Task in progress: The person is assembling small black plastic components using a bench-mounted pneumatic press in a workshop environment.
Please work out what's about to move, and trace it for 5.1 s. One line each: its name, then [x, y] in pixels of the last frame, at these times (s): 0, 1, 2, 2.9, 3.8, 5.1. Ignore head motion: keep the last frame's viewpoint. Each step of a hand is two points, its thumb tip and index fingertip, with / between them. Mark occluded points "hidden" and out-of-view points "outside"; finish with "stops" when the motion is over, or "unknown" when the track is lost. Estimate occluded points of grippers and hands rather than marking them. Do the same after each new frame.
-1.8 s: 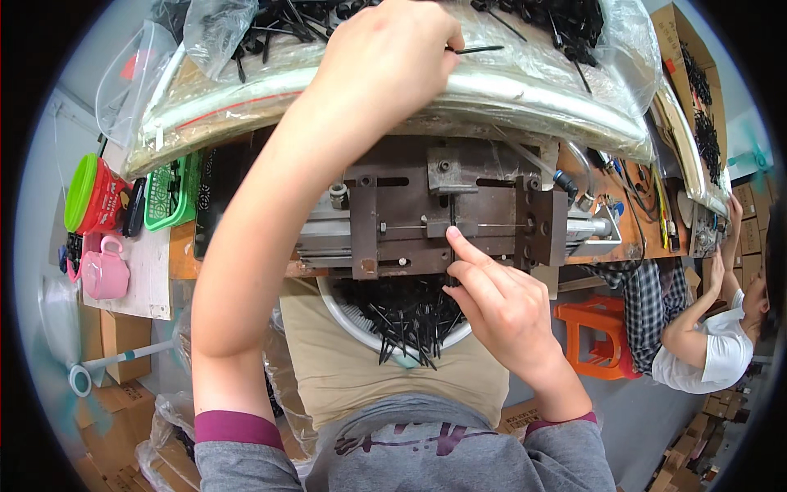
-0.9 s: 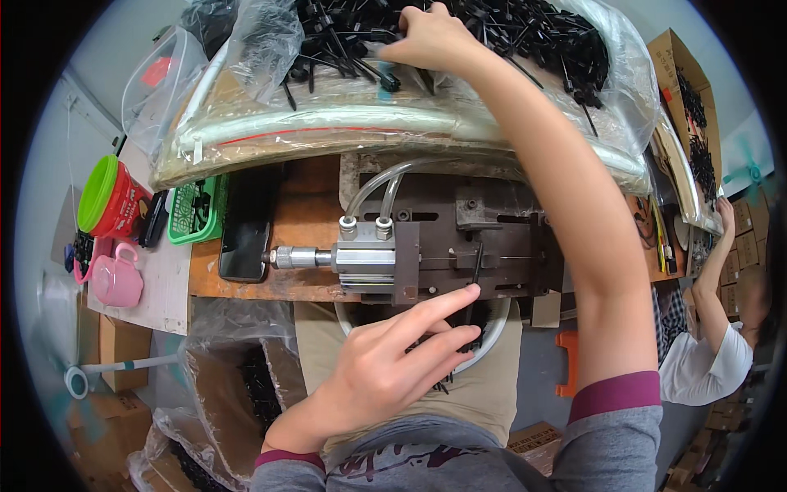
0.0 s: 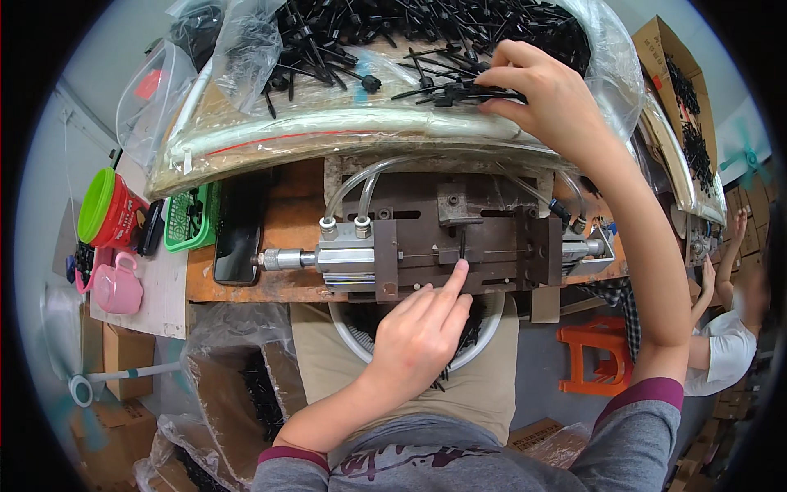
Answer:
black plastic applicator stem: hidden [497, 124] [454, 241] [462, 242] [441, 279] hidden
black plastic applicator stem: hidden hidden hidden [570, 80] [551, 293] [527, 302]
left hand: [460, 320]/[462, 300] [467, 144]/[477, 111] [436, 303]/[448, 266] [461, 313]/[461, 295] [458, 324]/[469, 305] [459, 320]/[466, 294]
right hand: [490, 103]/[486, 78] [493, 302]/[501, 283] [500, 204]/[512, 176] [548, 81]/[540, 73] [544, 278]/[512, 258] [539, 287]/[519, 295]

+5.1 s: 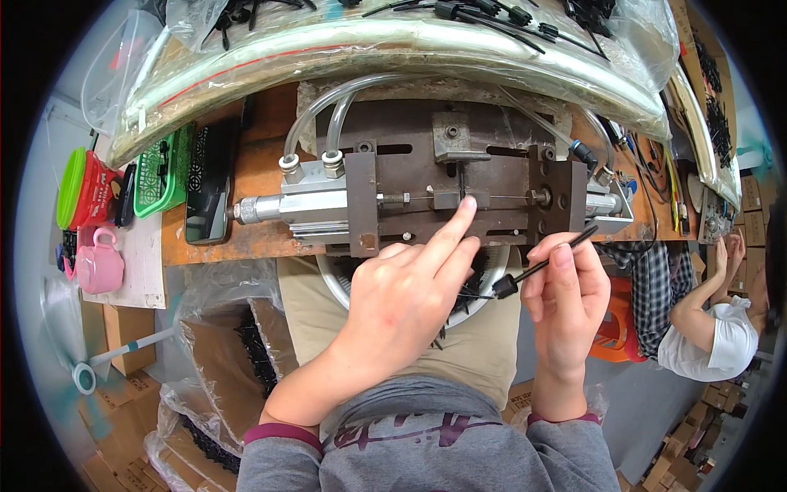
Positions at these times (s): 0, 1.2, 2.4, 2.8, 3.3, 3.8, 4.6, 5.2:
black plastic applicator stem: [542, 264] [464, 189] hidden hidden hidden hidden hidden hidden
black plastic applicator stem: hidden hidden [465, 225] [466, 196] [462, 214] hidden hidden hidden
black plastic applicator stem: hidden hidden [535, 273] [565, 266] [536, 242] [475, 240] [462, 209] hidden
black plastic applicator stem: hidden hidden hidden hidden hidden hidden [561, 245] [467, 213]
left hand: [458, 278]/[468, 248] [464, 269]/[459, 250] [464, 298]/[469, 258] [462, 270]/[463, 245] [486, 295]/[480, 260] [464, 314]/[481, 273] [479, 289]/[483, 261] [457, 298]/[474, 268]
right hand: [559, 247]/[533, 254] [493, 16]/outside [508, 286]/[510, 259] [553, 270]/[572, 258] [523, 290]/[534, 268] [518, 266]/[534, 257] [546, 270]/[569, 259] [553, 280]/[560, 261]

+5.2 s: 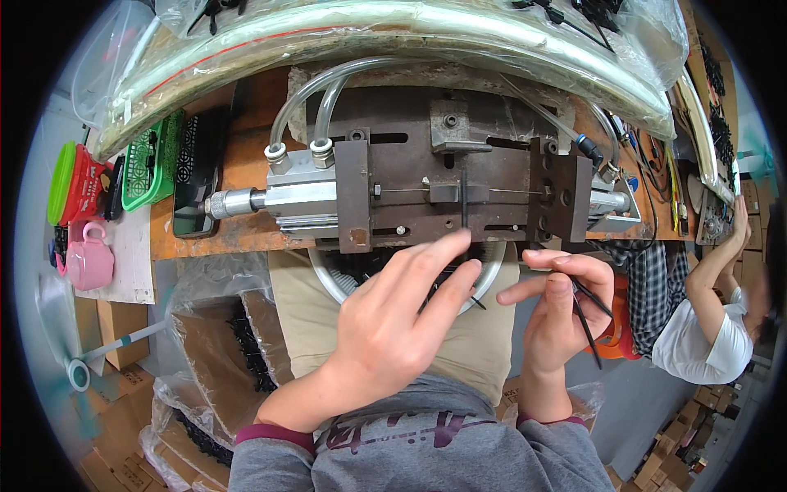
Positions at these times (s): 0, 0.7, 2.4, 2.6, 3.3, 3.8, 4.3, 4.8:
black plastic applicator stem: [465, 207] [461, 187] hidden hidden hidden hidden hidden hidden
black plastic applicator stem: [587, 293] [529, 302] [455, 207] [458, 194] [461, 195] hidden hidden hidden
black plastic applicator stem: [585, 327] [578, 302] [574, 275] [569, 275] [550, 278] [458, 193] [459, 199] hidden
left hand: [452, 295]/[471, 265] [452, 259]/[454, 241] [446, 305]/[462, 280] [444, 276]/[457, 249] [459, 282]/[475, 252] [444, 278]/[453, 254] [438, 277]/[444, 256] [321, 241]/[302, 225]
right hand: [554, 279]/[561, 260] [600, 259]/[521, 307] [577, 262]/[525, 260] [593, 261]/[537, 289] [554, 271]/[533, 271] [497, 282]/[487, 269] [466, 320]/[464, 297] [411, 281]/[406, 231]

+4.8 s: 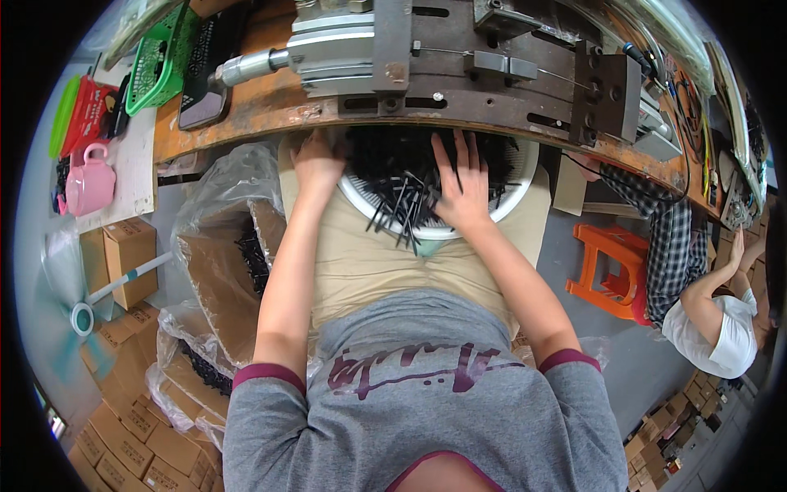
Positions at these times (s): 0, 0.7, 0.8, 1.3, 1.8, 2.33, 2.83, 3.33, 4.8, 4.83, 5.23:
black plastic applicator stem: hidden hidden hidden hidden outside hidden [501, 69] [493, 65] hidden hidden hidden
black plastic applicator stem: hidden hidden hidden hidden hidden hidden hidden hidden [517, 41] [511, 54] [494, 62]
left hand: [340, 148]/[320, 131] [349, 180]/[326, 153] [351, 182]/[328, 156] [426, 234]/[444, 191] [454, 199]/[502, 166] unknown
right hand: [433, 193]/[432, 137] [453, 212]/[441, 151] [455, 211]/[449, 160] unknown

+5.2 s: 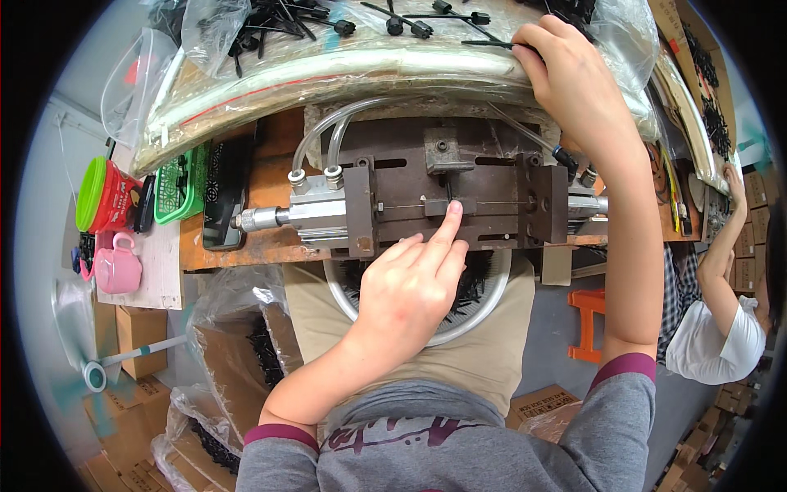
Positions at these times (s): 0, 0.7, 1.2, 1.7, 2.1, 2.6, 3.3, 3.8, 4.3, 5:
black plastic applicator stem: [502, 44] [434, 160] [473, 260] [452, 201] [450, 198] hidden hidden hidden hidden hidden
black plastic applicator stem: hidden [533, 127] [502, 216] [546, 202] [516, 222] [453, 219] hidden hidden hidden hidden
black plastic applicator stem: hidden hidden hidden hidden hidden hidden [422, 333] [431, 334] [409, 317] hidden
left hand: [456, 268]/[456, 248] [459, 165]/[495, 152] [465, 284]/[467, 235] [451, 266]/[451, 251] [449, 262]/[449, 250] [396, 348]/[396, 331] [428, 338]/[438, 332] [427, 375]/[430, 336] [393, 364]/[393, 340] [399, 315]/[399, 305]
right hand: [519, 46]/[524, 41] [477, 185]/[479, 148] [518, 255]/[534, 247] [551, 250]/[550, 199] [507, 272]/[516, 241] [459, 262]/[460, 248] [452, 331]/[460, 302] [456, 292]/[451, 292] [495, 280]/[486, 279] [477, 304]/[474, 295]

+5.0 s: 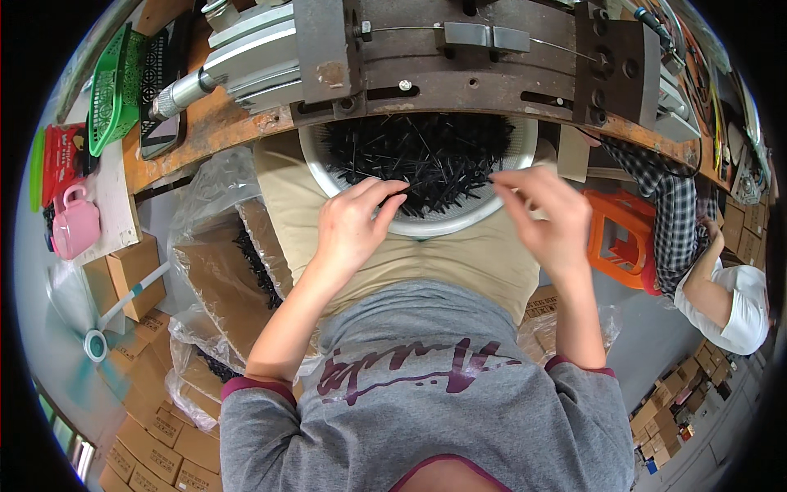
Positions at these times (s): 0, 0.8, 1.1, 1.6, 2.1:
black plastic applicator stem: hidden [448, 225] [437, 251] [454, 259] [469, 257]
left hand: [398, 199]/[398, 187] [433, 249]/[440, 221] [427, 292]/[430, 264] [430, 323]/[439, 293] [435, 320]/[442, 294]
right hand: [501, 190]/[499, 179] [480, 209]/[489, 205] [520, 195]/[530, 189] [497, 209]/[476, 202] [500, 201]/[473, 217]

